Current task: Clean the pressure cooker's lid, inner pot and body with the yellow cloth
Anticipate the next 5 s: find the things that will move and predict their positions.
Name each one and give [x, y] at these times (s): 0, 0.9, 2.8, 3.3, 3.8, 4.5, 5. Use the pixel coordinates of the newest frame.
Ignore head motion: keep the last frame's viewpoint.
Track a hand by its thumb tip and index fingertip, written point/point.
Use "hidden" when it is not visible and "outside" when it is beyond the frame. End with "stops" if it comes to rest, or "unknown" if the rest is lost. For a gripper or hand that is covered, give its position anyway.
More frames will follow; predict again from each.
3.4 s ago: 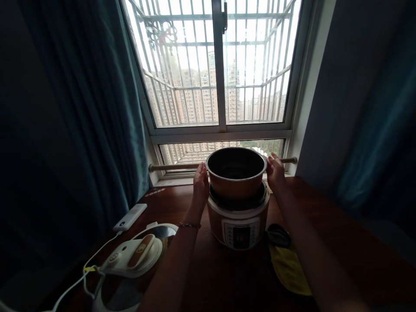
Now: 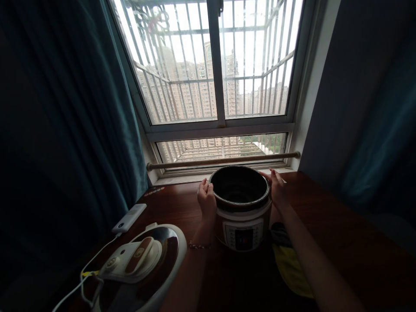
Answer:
pressure cooker lid: [138, 264] [138, 264] [145, 270] [164, 209] [219, 174] [242, 179] [242, 182]
left hand: [210, 183]/[207, 178] [209, 186]/[205, 179] [152, 240]/[139, 250] [153, 187]/[139, 186] [217, 165]/[217, 152] [242, 170]/[245, 162] [242, 173]/[246, 165]

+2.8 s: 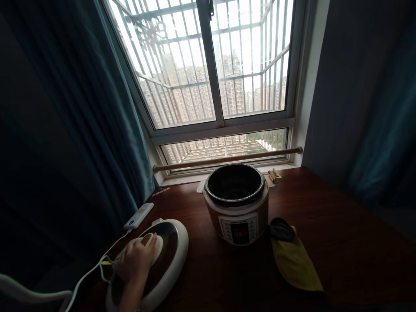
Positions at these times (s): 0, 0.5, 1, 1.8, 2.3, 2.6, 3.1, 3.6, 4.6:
pressure cooker lid: [148, 260] [159, 203] [210, 171] [234, 174] [235, 177] [234, 178] stops
left hand: [156, 234]/[145, 243] [151, 185]/[140, 184] [210, 163]/[210, 151] [235, 167]/[238, 159] [236, 170]/[239, 162] [235, 170]/[239, 163] [238, 168]/[240, 162] stops

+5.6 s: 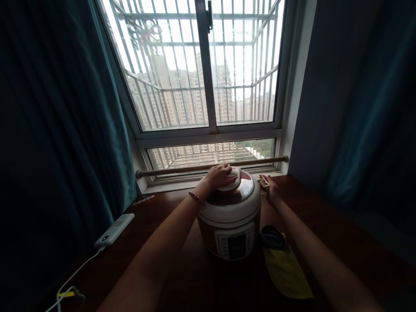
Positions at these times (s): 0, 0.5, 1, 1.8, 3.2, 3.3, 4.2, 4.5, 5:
yellow cloth: [285, 264] [285, 264] [285, 264] [285, 264] [285, 264] [285, 264] [285, 264] [285, 264] [301, 264]
left hand: [236, 178]/[232, 172] [237, 178]/[231, 172] [236, 179]/[233, 174] [238, 178]/[230, 173] [193, 189]/[194, 194] stops

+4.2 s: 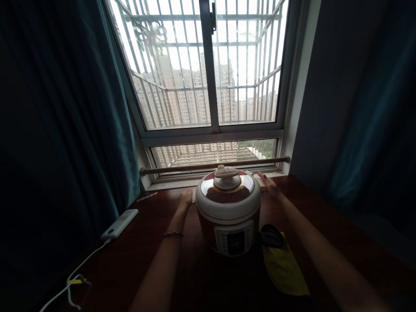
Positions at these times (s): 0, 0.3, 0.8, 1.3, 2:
yellow cloth: [283, 262] [283, 262] [299, 261] [354, 270] [345, 262]
right hand: [264, 175]/[258, 174] [269, 224]/[267, 219] [302, 253]/[295, 244] [322, 248]/[327, 243] [355, 259]/[341, 258]

